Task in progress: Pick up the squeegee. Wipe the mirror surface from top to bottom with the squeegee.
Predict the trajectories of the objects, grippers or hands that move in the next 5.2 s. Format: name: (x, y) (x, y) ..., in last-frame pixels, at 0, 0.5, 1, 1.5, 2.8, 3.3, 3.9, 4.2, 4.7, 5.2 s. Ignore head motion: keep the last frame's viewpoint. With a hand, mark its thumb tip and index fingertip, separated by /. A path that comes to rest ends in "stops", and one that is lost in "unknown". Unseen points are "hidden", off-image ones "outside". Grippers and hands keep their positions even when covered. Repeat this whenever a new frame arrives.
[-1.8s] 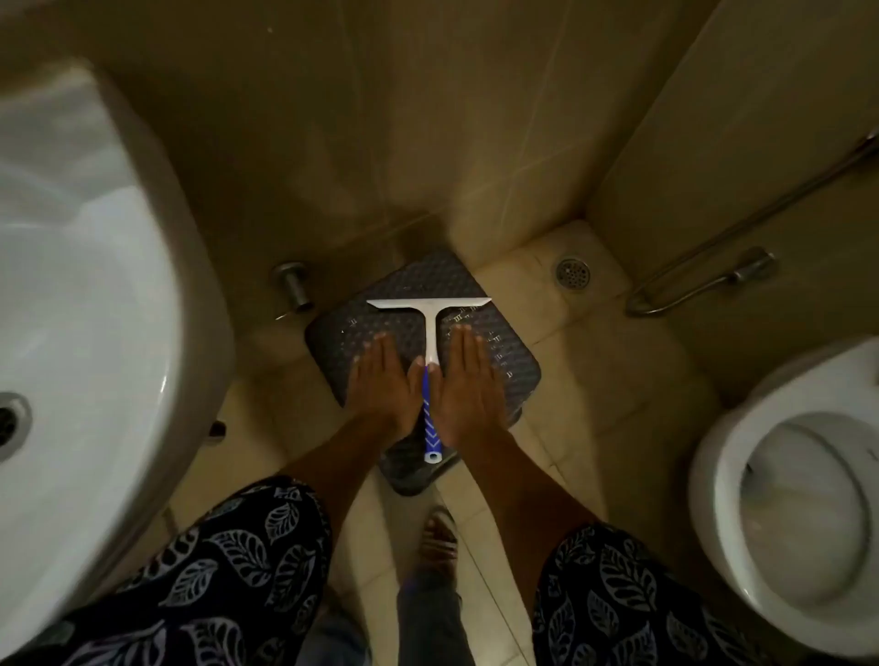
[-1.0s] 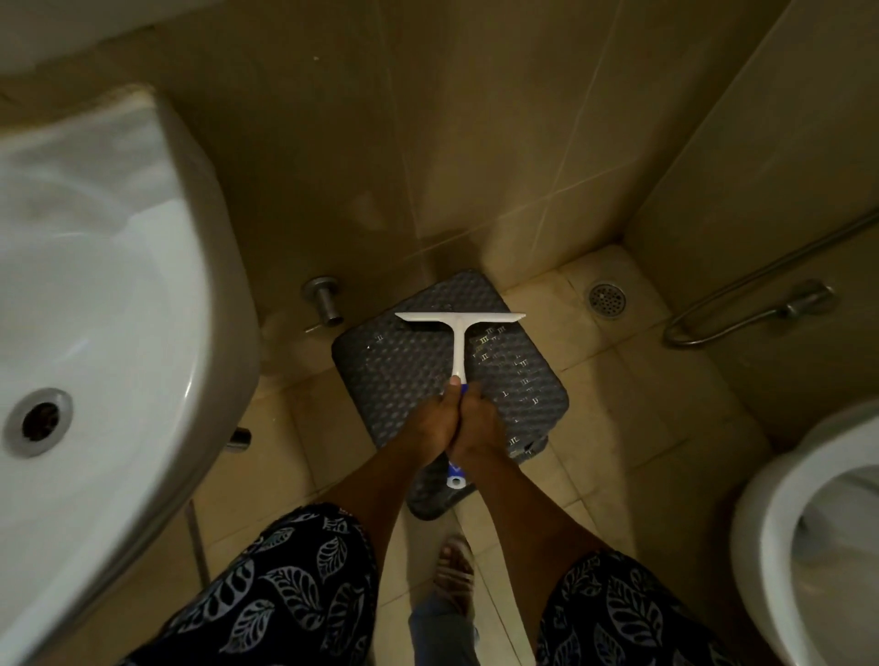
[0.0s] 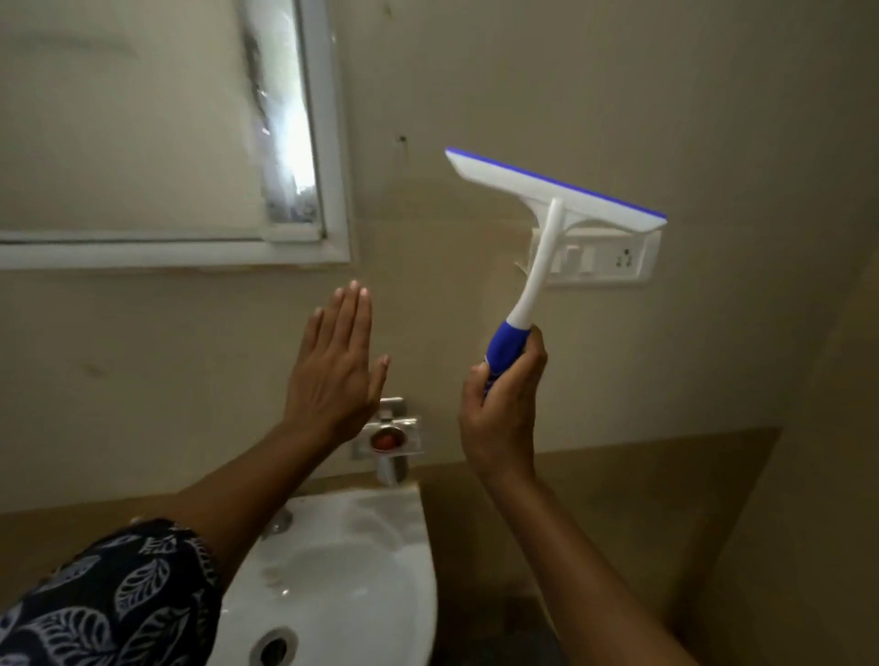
white squeegee with blue handle: (541, 264) (232, 86) outside outside outside outside outside outside outside outside
left hand: (385, 354)/(359, 293) (64, 210)/outside outside outside (23, 21)/outside (30, 26)/outside (30, 27)/outside (26, 28)/outside (19, 28)/outside (18, 32)/outside
right hand: (484, 364)/(521, 323) (191, 255)/(242, 188) outside outside outside outside outside outside outside (101, 31)/outside

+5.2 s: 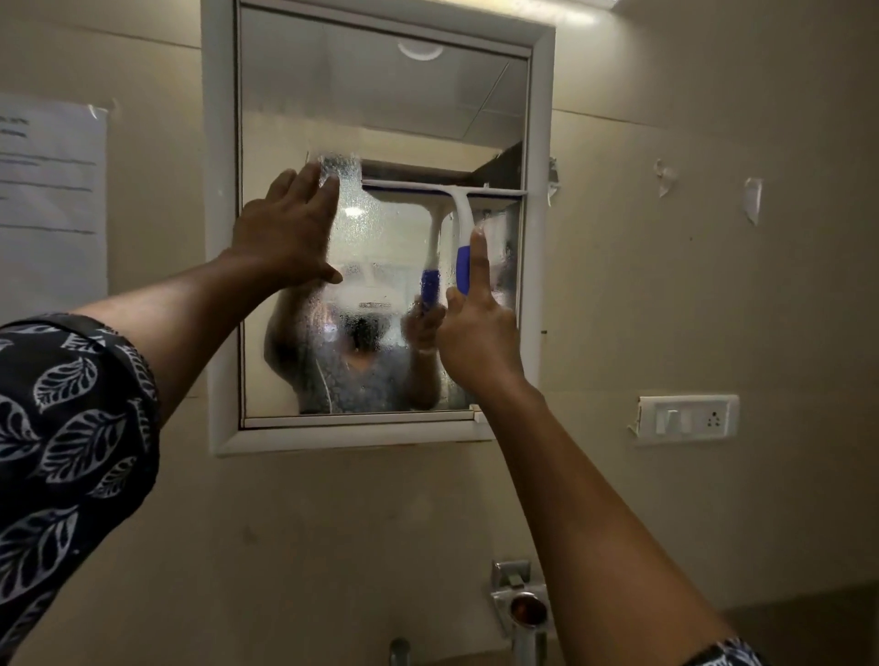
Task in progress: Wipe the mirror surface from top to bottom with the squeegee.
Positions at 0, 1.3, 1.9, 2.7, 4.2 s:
white squeegee with blue handle: (464, 224) (467, 327) (468, 371) (465, 433) (476, 107)
right hand: (446, 298)/(484, 225) (444, 395)/(487, 329) (450, 436)/(489, 368) (444, 506)/(489, 438) (469, 164)/(496, 83)

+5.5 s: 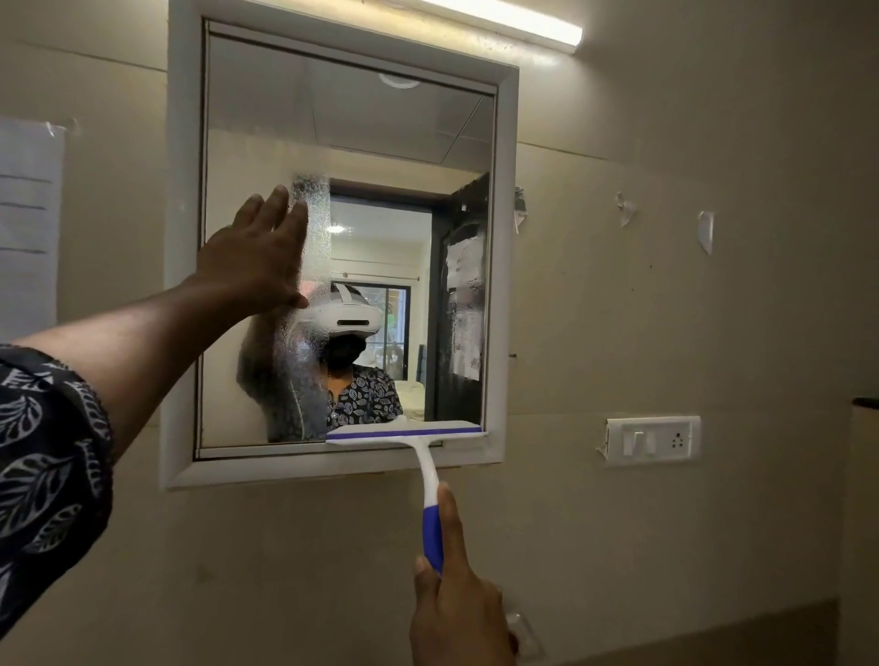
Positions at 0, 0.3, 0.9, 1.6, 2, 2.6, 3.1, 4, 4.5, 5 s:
white squeegee with blue handle: (429, 475) (452, 301) (437, 118) (440, 177) (433, 289) (431, 401) (427, 474) (385, 96) (373, 87) (350, 228)
left hand: (304, 303)/(298, 195) (304, 302)/(295, 194) (305, 301)/(298, 193) (306, 303)/(300, 195) (306, 303)/(299, 195) (305, 305)/(299, 196) (305, 304)/(300, 197) (206, 262)/(207, 164) (183, 262)/(194, 150) (176, 260)/(192, 152)
right hand: (411, 538)/(455, 463) (451, 351)/(464, 296) (440, 149)/(460, 109) (441, 213)/(455, 174) (430, 343)/(445, 294) (427, 457)/(448, 406) (419, 532)/(460, 482) (379, 130)/(407, 86) (365, 127)/(397, 79) (335, 287)/(370, 234)

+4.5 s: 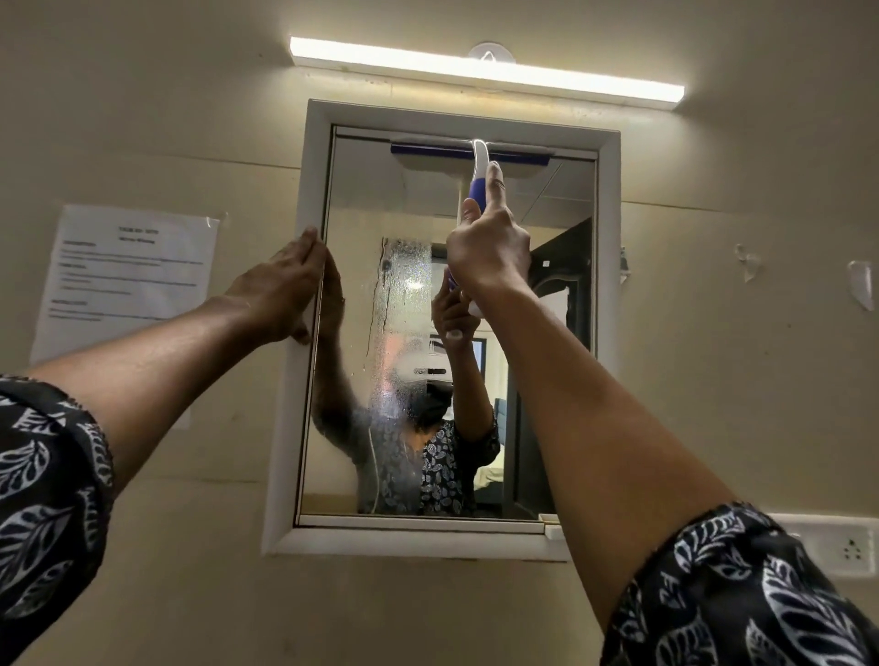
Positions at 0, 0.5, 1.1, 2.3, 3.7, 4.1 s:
white squeegee with blue handle: (481, 166) (457, 302) (460, 396) (438, 210) hidden (398, 388)
left hand: (299, 331)/(317, 233) (293, 329)/(315, 234) (291, 321)/(316, 235) (291, 314)/(316, 233) unknown
right hand: (472, 203)/(503, 157) (441, 361)/(476, 306) (441, 459)/(485, 399) (433, 245)/(462, 186) unknown

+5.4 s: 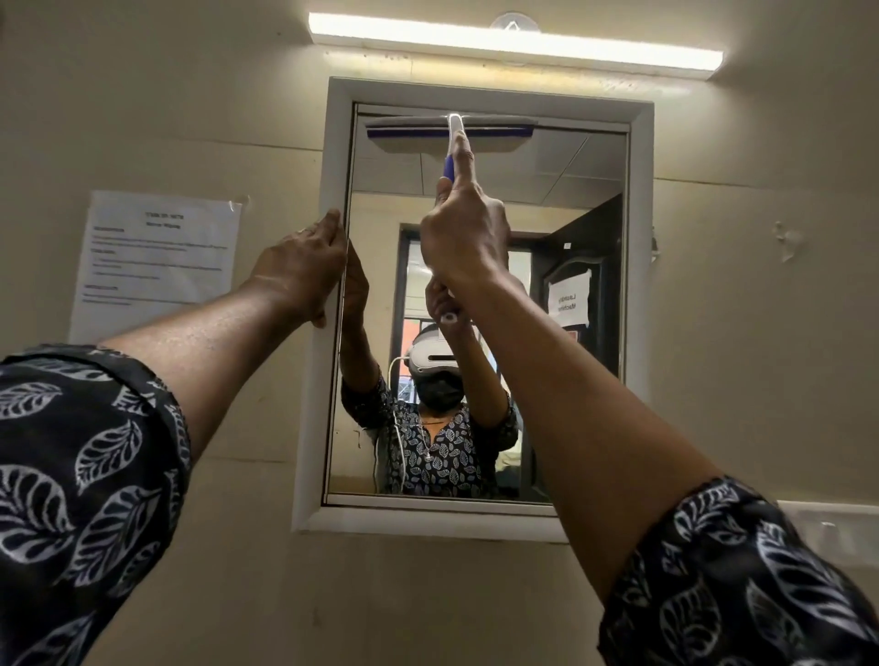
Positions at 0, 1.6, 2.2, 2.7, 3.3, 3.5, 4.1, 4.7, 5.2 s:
white squeegee with blue handle: (455, 141) (479, 332) (499, 148) (498, 166) (487, 440) (491, 433) (578, 179) (571, 153) (564, 281)
left hand: (308, 311)/(337, 215) (311, 310)/(339, 216) (310, 316)/(337, 220) (307, 319)/(336, 222) (307, 320)/(334, 217) (307, 312)/(334, 217) (334, 281)/(342, 233) (329, 366)/(338, 231) (334, 371)/(345, 231)
right hand: (449, 181)/(468, 121) (457, 386)/(482, 314) (492, 187)/(517, 122) (498, 209)/(498, 160) (463, 505)/(491, 430) (477, 481)/(502, 409) (574, 213)/(602, 163) (563, 208)/(593, 141) (544, 337)/(584, 279)

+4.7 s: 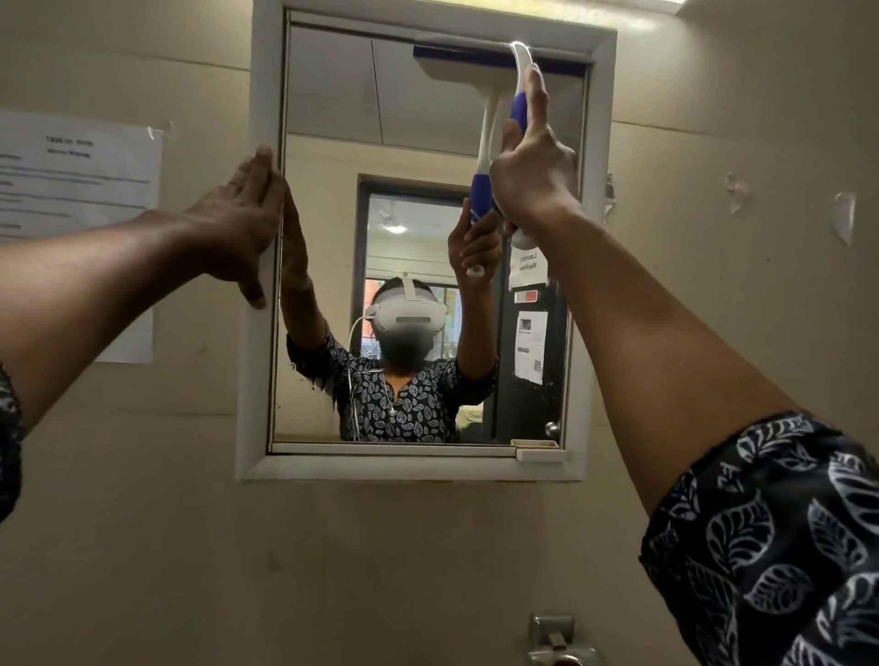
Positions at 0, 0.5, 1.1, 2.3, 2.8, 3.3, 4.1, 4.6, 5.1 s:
white squeegee with blue handle: (523, 76) (512, 217) (507, 387) (507, 347) (508, 333) (511, 314) (479, 74) (463, 302) hidden
right hand: (514, 139)/(547, 63) (490, 277)/(531, 216) (486, 464)/(516, 397) (494, 421)/(515, 363) unknown

